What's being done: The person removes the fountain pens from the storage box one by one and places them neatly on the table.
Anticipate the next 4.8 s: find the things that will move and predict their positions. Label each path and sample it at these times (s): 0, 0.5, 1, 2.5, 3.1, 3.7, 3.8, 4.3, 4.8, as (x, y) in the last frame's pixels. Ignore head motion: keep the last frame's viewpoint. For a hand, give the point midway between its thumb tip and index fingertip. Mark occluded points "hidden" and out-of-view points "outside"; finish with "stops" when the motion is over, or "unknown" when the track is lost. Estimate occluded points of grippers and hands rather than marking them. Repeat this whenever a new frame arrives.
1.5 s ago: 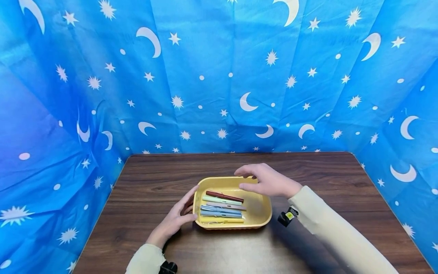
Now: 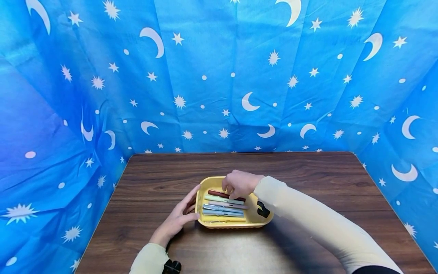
dark red fountain pen: (227, 196) (227, 196) (227, 195) (228, 194) (231, 189) (236, 186) (238, 186) (245, 181) (264, 173)
right hand: (217, 194) (224, 193) (224, 194) (226, 194) (226, 190) (233, 187) (234, 186) (240, 181) (256, 173)

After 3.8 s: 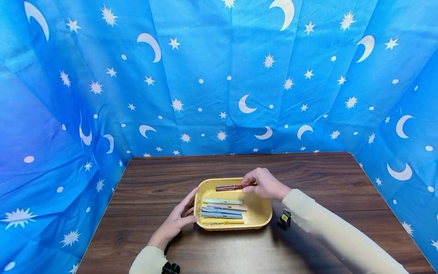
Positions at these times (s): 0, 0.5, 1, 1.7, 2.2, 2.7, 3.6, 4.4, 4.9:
dark red fountain pen: (236, 187) (243, 183) (261, 175) (291, 171) (295, 178) (290, 187) stops
right hand: (232, 188) (238, 183) (254, 174) (282, 171) (284, 180) (282, 186) stops

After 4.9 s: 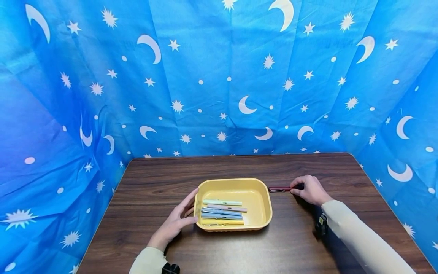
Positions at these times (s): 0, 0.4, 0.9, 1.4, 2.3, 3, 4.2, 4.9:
right hand: (280, 187) (280, 188) (278, 187) (279, 180) (247, 169) (219, 174) (209, 190) (210, 197)

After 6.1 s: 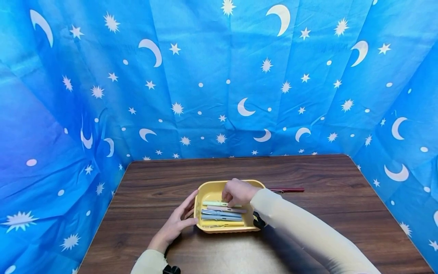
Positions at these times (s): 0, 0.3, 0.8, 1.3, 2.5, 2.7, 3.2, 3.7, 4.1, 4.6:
pale green fountain pen: (222, 204) (222, 204) (223, 204) (223, 203) (226, 196) (228, 197) (232, 196) (237, 194) (242, 191) (252, 185)
right hand: (216, 202) (216, 203) (217, 202) (218, 201) (223, 195) (224, 195) (226, 193) (231, 193) (234, 190) (245, 185)

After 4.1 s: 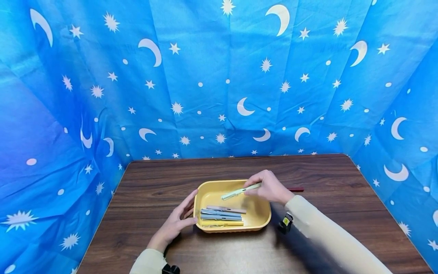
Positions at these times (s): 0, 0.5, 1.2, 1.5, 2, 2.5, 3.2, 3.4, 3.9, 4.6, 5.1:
pale green fountain pen: (242, 191) (251, 184) (276, 179) (286, 183) (290, 191) (290, 196) (289, 199) stops
right hand: (234, 190) (244, 184) (268, 179) (277, 183) (281, 190) (281, 194) stops

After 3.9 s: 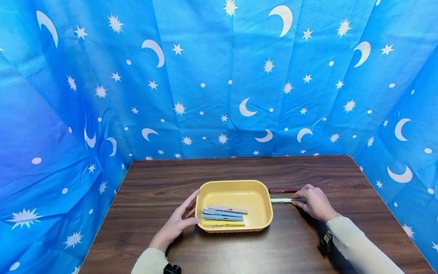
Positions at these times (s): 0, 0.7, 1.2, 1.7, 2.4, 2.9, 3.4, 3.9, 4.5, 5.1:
right hand: (281, 199) (283, 198) (282, 198) (283, 198) (282, 186) (277, 167) (257, 165) (232, 170) (217, 177) (212, 190)

